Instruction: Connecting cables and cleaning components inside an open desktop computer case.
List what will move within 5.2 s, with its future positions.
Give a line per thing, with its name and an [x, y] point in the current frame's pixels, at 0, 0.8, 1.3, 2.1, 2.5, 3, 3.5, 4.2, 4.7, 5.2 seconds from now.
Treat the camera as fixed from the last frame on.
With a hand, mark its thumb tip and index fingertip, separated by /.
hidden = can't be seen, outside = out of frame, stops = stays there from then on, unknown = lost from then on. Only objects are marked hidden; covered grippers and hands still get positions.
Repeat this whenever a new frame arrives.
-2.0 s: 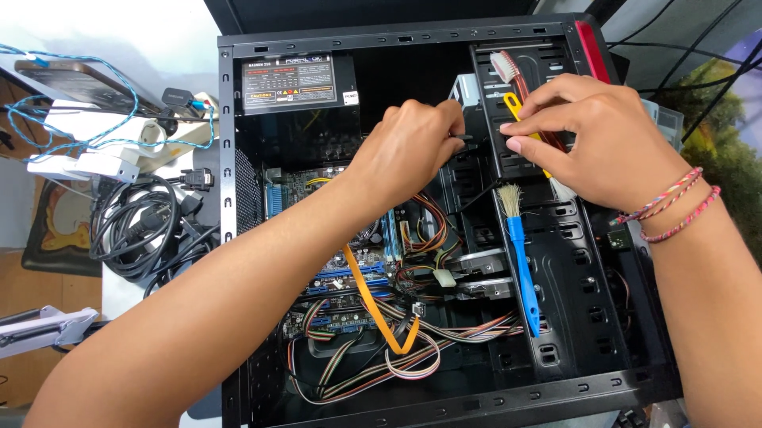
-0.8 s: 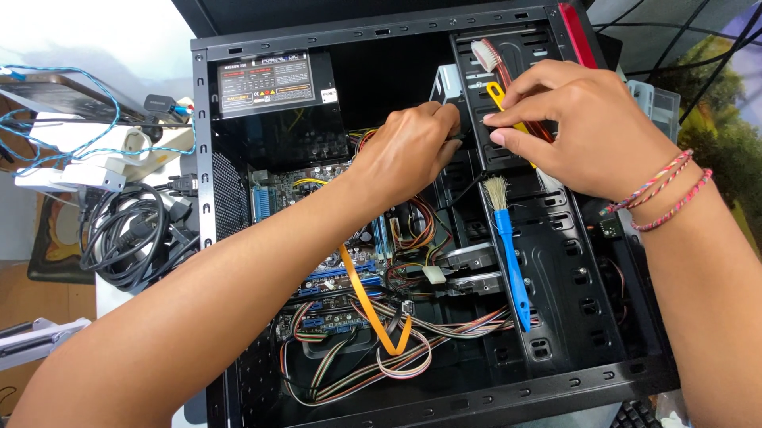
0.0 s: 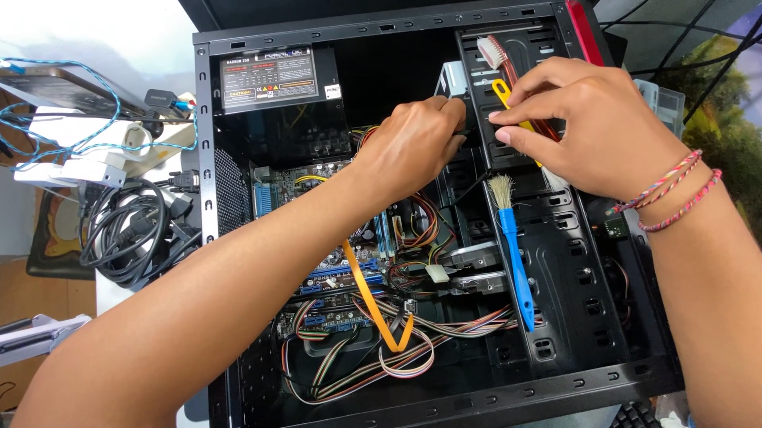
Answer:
orange SATA cable: [348, 250] [351, 248] [351, 246] [348, 239] [351, 237] [343, 205] [353, 244] [344, 242] stops
left hand: [459, 140]/[451, 125] [460, 140]/[453, 123] [462, 139]/[457, 124] [458, 144]/[440, 141] [456, 145]/[440, 136] [396, 199]/[404, 154] [420, 209]/[412, 165] [395, 307]/[378, 275] [366, 374]/[331, 342] [318, 351]/[324, 329]
right hand: [503, 137]/[498, 117] [509, 138]/[493, 119] [512, 139]/[494, 122] [514, 139]/[497, 124] [512, 140]/[496, 124] [514, 142]/[497, 121] [513, 145]/[498, 124] [510, 145]/[496, 121] [508, 141]/[499, 118] [434, 201]/[440, 188]

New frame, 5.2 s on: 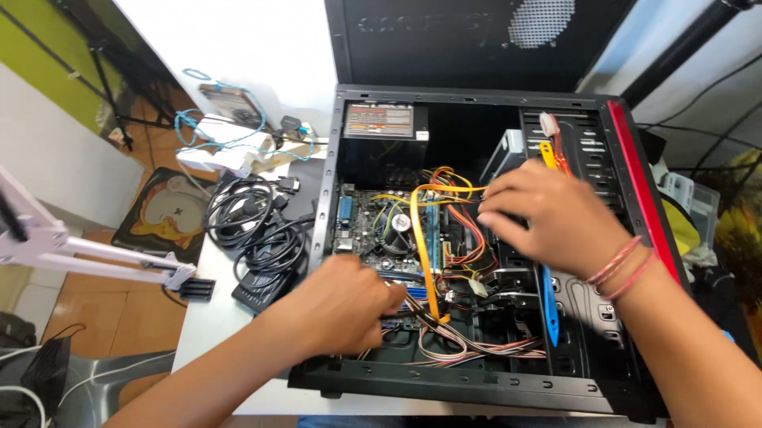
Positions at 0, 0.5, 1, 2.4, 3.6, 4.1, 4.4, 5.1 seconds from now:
black power cable with connector: [411, 304] [397, 224] [396, 240] [406, 270] [429, 206] [494, 154] [441, 205] [493, 175]
left hand: [368, 324]/[375, 309] [384, 217]/[368, 189] [382, 238]/[390, 222] [456, 237]/[457, 266] [432, 222]/[427, 229] [409, 220]/[401, 179] [424, 223]/[473, 180] [510, 184]/[509, 180]
right hand: [484, 220]/[489, 213] [451, 224]/[466, 213] [452, 257]/[454, 238] [446, 252]/[433, 217] [452, 211]/[457, 202] [546, 133]/[566, 128] [497, 177]/[525, 173] [532, 178]/[537, 166]

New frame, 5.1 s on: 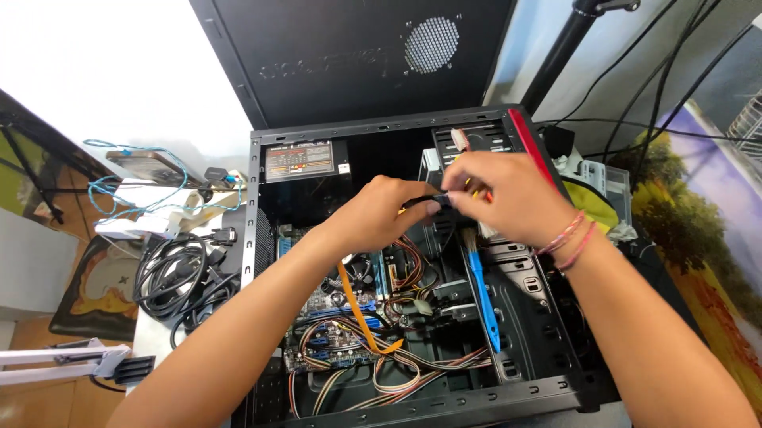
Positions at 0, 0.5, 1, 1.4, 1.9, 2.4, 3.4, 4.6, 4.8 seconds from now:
red toothbrush: [468, 150] [485, 181] [486, 150] [465, 152] [479, 176] [478, 178] [477, 176] [473, 179] [469, 184]
left hand: [434, 208]/[435, 203] [433, 212]/[435, 209] [429, 208]/[433, 215] [420, 196]/[425, 211] [422, 198]/[426, 214] [419, 199]/[427, 214] [418, 199]/[419, 217] [418, 205]/[418, 208] [410, 206]/[418, 209]
right hand: [452, 200]/[453, 188] [488, 179]/[497, 171] [488, 163]/[496, 151] [475, 159]/[467, 155] [472, 179]/[475, 170] [466, 186]/[470, 176] [465, 185]/[475, 174] [458, 186]/[467, 178] [454, 196]/[466, 187]

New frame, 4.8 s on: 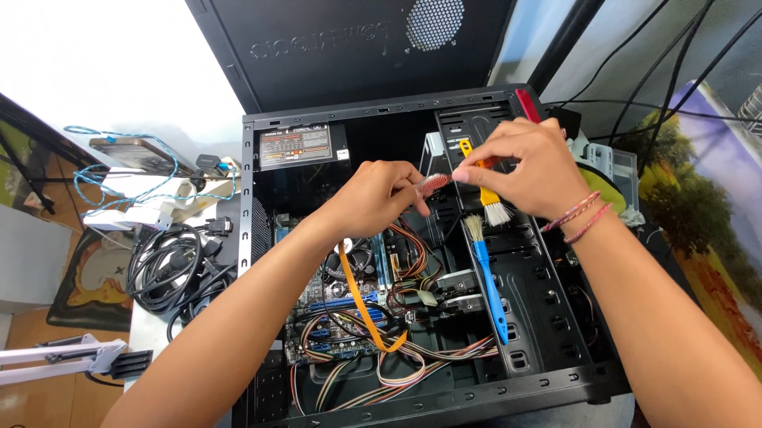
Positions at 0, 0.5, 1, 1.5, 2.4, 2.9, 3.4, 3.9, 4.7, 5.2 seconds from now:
left hand: [411, 193]/[420, 196] [419, 187]/[426, 196] [423, 185]/[419, 184] [419, 184]/[417, 185] [420, 188]/[423, 183] [414, 192]/[425, 186] [413, 187]/[421, 183] stops

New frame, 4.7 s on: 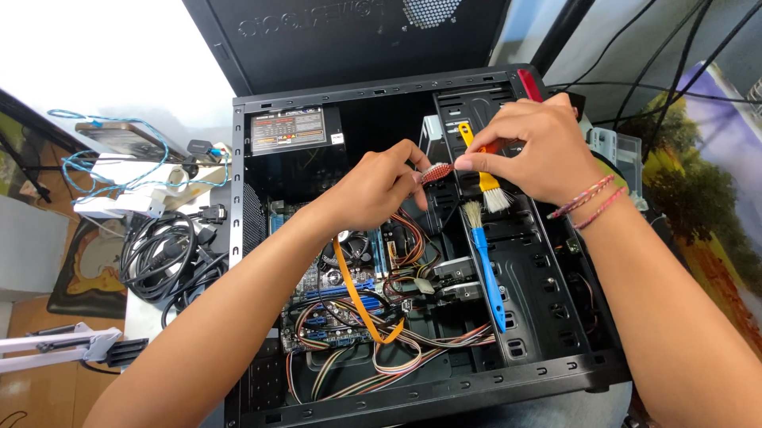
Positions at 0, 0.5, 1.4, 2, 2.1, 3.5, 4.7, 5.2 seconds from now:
red toothbrush: [473, 157] [475, 161] [474, 158] [484, 147] [474, 155] [478, 149] [490, 130] [490, 140]
left hand: [410, 180]/[423, 172] [419, 175]/[425, 169] [413, 177]/[419, 169] [417, 175]/[420, 171] [415, 177]/[422, 171] [417, 165]/[418, 165] [427, 163]/[430, 178] [432, 170]/[427, 176]
right hand: [463, 171]/[479, 159] [464, 176]/[478, 160] [465, 173]/[482, 158] [471, 157]/[488, 149] [462, 168]/[482, 157] [470, 162]/[489, 144] [489, 133]/[493, 134] [485, 145]/[487, 142]

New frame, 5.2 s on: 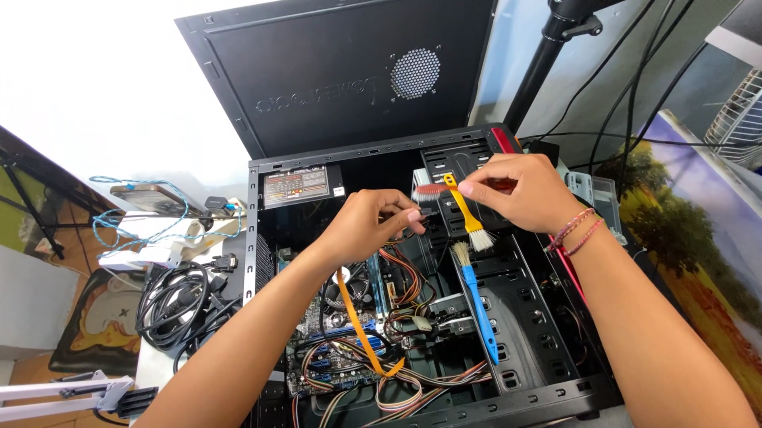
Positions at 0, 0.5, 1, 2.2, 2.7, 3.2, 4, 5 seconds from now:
red toothbrush: [469, 187] [464, 198] [455, 200] [460, 195] [456, 198] stops

